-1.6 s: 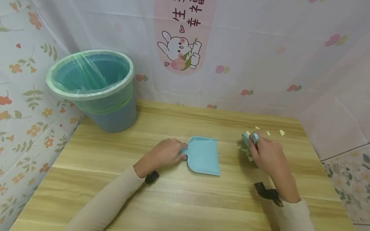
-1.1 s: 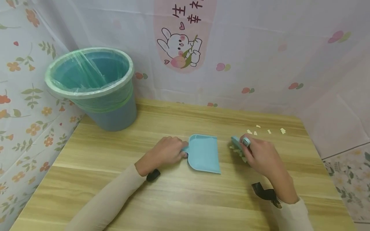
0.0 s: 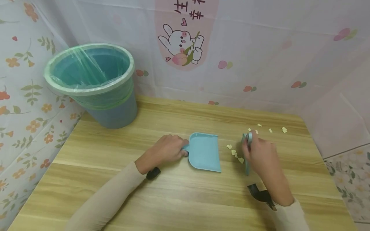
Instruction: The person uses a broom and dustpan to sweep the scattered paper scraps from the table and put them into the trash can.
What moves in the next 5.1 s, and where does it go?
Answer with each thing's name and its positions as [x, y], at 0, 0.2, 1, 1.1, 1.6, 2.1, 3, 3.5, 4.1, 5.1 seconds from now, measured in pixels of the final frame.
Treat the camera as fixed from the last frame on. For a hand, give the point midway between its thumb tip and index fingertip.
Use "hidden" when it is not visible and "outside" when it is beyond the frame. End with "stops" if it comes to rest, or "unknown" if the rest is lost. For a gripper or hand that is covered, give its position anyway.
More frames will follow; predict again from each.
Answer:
light blue dustpan: [204, 151] [203, 152] [202, 152] [202, 152] [203, 152] [203, 152] [201, 139] [191, 119] [165, 91] [94, 61]
light blue hand brush: [246, 151] [239, 145] [213, 149] [209, 146] [221, 138] [236, 145] stops
cluster of yellow paper scraps: [235, 153] [234, 153] [204, 149] [204, 151] [200, 152] [200, 152] [197, 140] [188, 121] [162, 94] [93, 65]
left hand: [188, 152] [188, 152] [188, 152] [188, 152] [188, 152] [188, 152] [182, 141] [171, 123] [142, 94] [66, 64]
right hand: [251, 143] [244, 143] [218, 144] [215, 144] [229, 131] [242, 137] stops

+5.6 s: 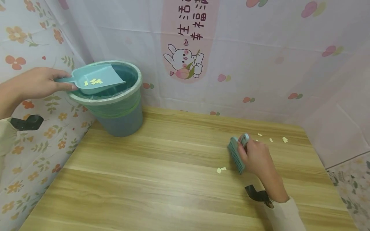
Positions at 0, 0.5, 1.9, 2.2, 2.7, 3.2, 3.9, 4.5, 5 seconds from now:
light blue dustpan: [97, 77] [99, 82] [102, 73] [99, 72] [126, 73] [170, 108] [194, 148] [199, 162] [200, 166]
left hand: [73, 80] [77, 80] [77, 79] [78, 79] [101, 81] [149, 113] [176, 150] [184, 161] [183, 167]

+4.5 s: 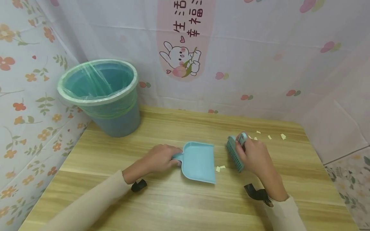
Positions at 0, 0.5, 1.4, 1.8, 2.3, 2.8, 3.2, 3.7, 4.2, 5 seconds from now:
light blue hand brush: [235, 153] [236, 152] [231, 154] [211, 155] [222, 154] [213, 152] [220, 148] [226, 154] [234, 155] [290, 132]
yellow paper scrap: [218, 169] [218, 169] [218, 169] [202, 173] [184, 170] stops
right hand: [239, 144] [240, 143] [234, 149] [221, 149] [228, 146] [224, 145] [231, 142] [232, 145] [242, 145] [299, 124]

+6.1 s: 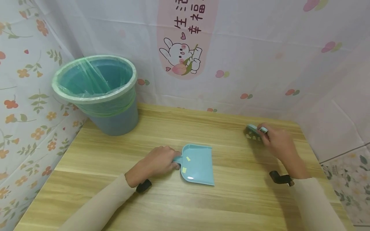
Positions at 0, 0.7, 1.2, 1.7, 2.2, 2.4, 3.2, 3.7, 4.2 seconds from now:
light blue hand brush: [256, 131] [240, 152] [247, 158] [249, 162] [232, 153] [228, 158] [234, 163] [213, 161] [229, 155]
cluster of yellow paper scraps: [253, 137] [238, 155] [238, 165] [238, 165] [231, 161] [228, 163] [227, 165] [204, 165] [194, 164]
right hand: [260, 130] [249, 156] [252, 161] [254, 158] [237, 154] [234, 160] [235, 156] [221, 153] [234, 148]

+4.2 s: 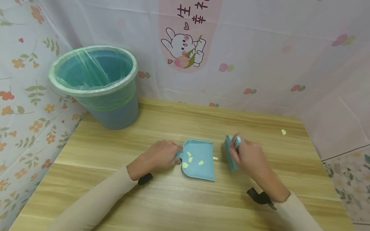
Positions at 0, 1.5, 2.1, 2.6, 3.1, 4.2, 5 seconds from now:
light blue dustpan: [198, 160] [198, 159] [198, 159] [198, 159] [197, 159] [196, 154] [191, 133]
light blue hand brush: [231, 152] [229, 153] [220, 157] [220, 164] [229, 154] [236, 154] [235, 154]
yellow paper scrap: [185, 165] [185, 165] [185, 165] [185, 165] [185, 165] [184, 160] [178, 140]
cluster of yellow paper scraps: [195, 161] [195, 161] [195, 161] [195, 161] [195, 161] [192, 155] [187, 135]
left hand: [182, 158] [181, 158] [180, 159] [180, 158] [180, 158] [178, 154] [170, 136]
right hand: [236, 145] [235, 145] [229, 148] [225, 154] [239, 145] [243, 144] [243, 143]

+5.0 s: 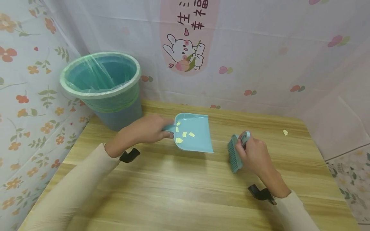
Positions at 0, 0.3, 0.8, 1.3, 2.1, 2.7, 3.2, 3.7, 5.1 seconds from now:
light blue dustpan: [192, 133] [187, 122] [174, 107] [156, 92] [130, 75] [107, 72] [100, 73] [101, 75] [88, 62]
yellow paper scrap: [179, 140] [172, 131] [159, 117] [141, 103] hidden hidden hidden hidden hidden
cluster of yellow paper scraps: [187, 134] [182, 125] [169, 110] [151, 95] [127, 80] [106, 77] [98, 78] [101, 81] hidden
left hand: [172, 136] [165, 126] [153, 110] [134, 93] [104, 77] [82, 75] [76, 75] [78, 74] [61, 68]

